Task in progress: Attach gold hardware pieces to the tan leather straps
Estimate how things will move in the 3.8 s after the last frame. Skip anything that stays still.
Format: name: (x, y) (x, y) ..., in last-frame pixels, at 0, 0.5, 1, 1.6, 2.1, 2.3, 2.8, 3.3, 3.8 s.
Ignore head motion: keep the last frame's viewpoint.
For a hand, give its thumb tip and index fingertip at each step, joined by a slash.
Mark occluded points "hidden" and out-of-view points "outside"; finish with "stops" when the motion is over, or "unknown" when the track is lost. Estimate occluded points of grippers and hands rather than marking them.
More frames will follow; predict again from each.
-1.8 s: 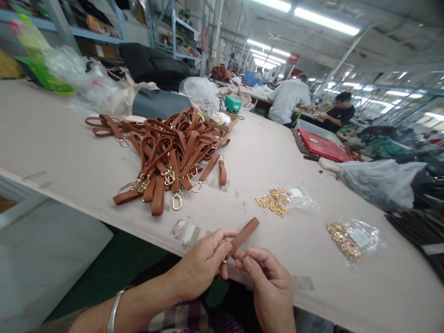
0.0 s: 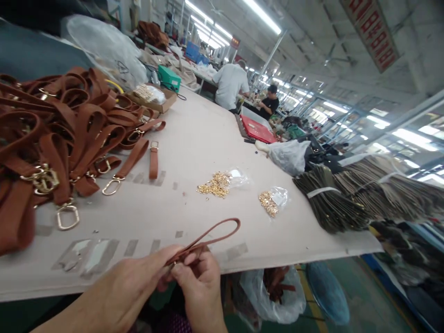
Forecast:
tan leather loop strap with gold clasp: (205, 240) (206, 214) (187, 192) (186, 192) (185, 191) (183, 190) (185, 191) (199, 210) (201, 215)
left hand: (165, 274)/(189, 250) (174, 235)/(187, 221) (161, 204)/(184, 211) (164, 209)/(174, 208) (165, 209)/(173, 211) (165, 208)/(171, 202) (163, 201)/(168, 194) (180, 235)/(185, 226) (179, 238)/(187, 234)
right hand: (176, 264)/(186, 264) (237, 217)/(242, 215) (279, 199)/(283, 198) (277, 200)/(286, 195) (284, 197)/(284, 196) (281, 200)/(284, 199) (253, 215)/(249, 216) (242, 223)/(242, 223) (187, 239)/(181, 238)

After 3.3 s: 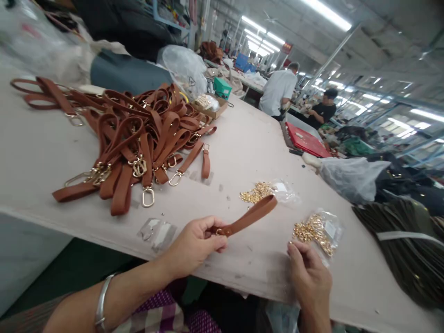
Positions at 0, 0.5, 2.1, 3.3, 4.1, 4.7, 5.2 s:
tan leather loop strap with gold clasp: (206, 164) (206, 164) (204, 167) (199, 242) (202, 255) (202, 254) (221, 249)
left hand: (230, 239)/(232, 231) (228, 242)/(234, 240) (213, 162)/(206, 161) (219, 232)/(224, 225) (222, 244)/(232, 234) (223, 249)/(240, 237) (223, 257)/(242, 242)
right hand: (290, 245)/(287, 245) (234, 245)/(229, 242) (328, 300)/(330, 292) (256, 218)/(254, 221) (247, 236)/(248, 236) (231, 243)/(234, 240) (236, 249)/(242, 246)

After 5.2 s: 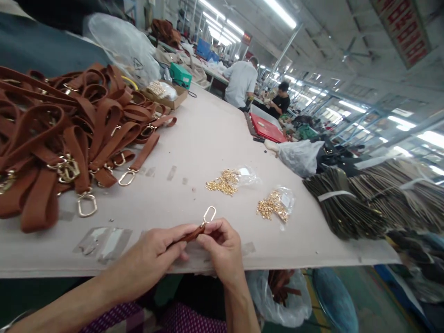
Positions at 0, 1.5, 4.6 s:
left hand: (185, 248)/(205, 230) (200, 224)/(206, 225) (37, 165)/(49, 164)
right hand: (199, 237)/(205, 233) (209, 232)/(205, 228) (202, 202)/(207, 190)

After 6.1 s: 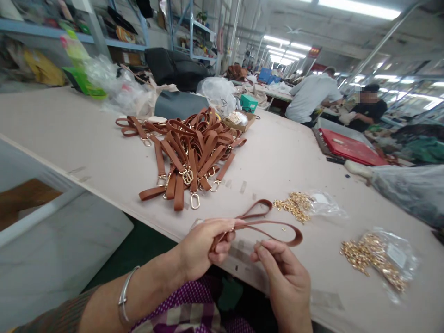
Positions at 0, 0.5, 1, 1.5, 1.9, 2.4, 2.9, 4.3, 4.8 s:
tan leather loop strap with gold clasp: (264, 230) (280, 238) (287, 237) (291, 246) (294, 250) (295, 240) (297, 246) outside hidden
tan leather loop strap with gold clasp: (250, 212) (250, 212) (250, 212) (250, 212) (250, 212) (250, 212) (250, 212) (250, 211) (262, 204)
left hand: (238, 230)/(246, 225) (259, 246)/(250, 270) (261, 252)/(268, 270) (269, 259)/(274, 268) (276, 256)/(276, 249) (276, 251)/(278, 253) (267, 252)/(272, 258) (240, 218)/(234, 207) (247, 211)/(243, 215)
right hand: (260, 251)/(259, 248) (260, 264)/(257, 262) (260, 263)/(258, 262) (266, 266)/(271, 266) (351, 255)/(343, 247) (345, 254)/(339, 250) (282, 267)/(281, 265) outside (311, 281)/(312, 262)

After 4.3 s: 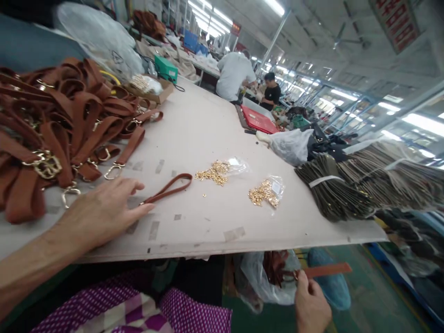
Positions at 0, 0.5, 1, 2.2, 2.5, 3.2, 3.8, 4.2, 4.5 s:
tan leather loop strap with gold clasp: (165, 191) (173, 179) (173, 182) (193, 211) (198, 218) (196, 206) (195, 196) (197, 198) (199, 201)
left hand: (150, 201)/(143, 192) (150, 191)/(151, 197) (150, 198)/(163, 189) (167, 236)/(183, 225) (172, 238)/(184, 233) unknown
right hand: (301, 270)/(301, 283) (223, 230)/(225, 215) (195, 207)/(200, 195) (173, 236)/(174, 238) (177, 237)/(184, 238) (264, 208)/(262, 203) (266, 204)/(264, 206) (221, 217)/(223, 215) (185, 223)/(179, 219)

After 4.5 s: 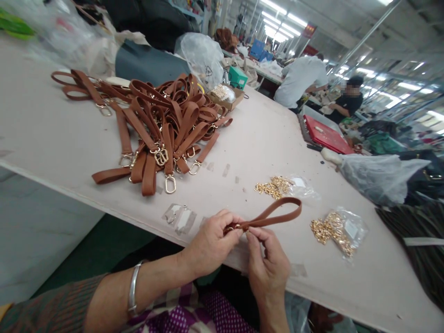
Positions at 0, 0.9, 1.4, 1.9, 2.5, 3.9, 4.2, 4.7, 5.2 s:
tan leather loop strap with gold clasp: (266, 217) (289, 243) outside hidden hidden hidden hidden hidden hidden
tan leather loop strap with gold clasp: hidden hidden hidden (178, 169) (209, 164) (256, 220) (257, 223) (264, 227) (249, 199)
tan leather loop strap with gold clasp: hidden hidden hidden (169, 186) (201, 186) stops
left hand: (241, 229)/(248, 231) (258, 262)/(261, 250) unknown

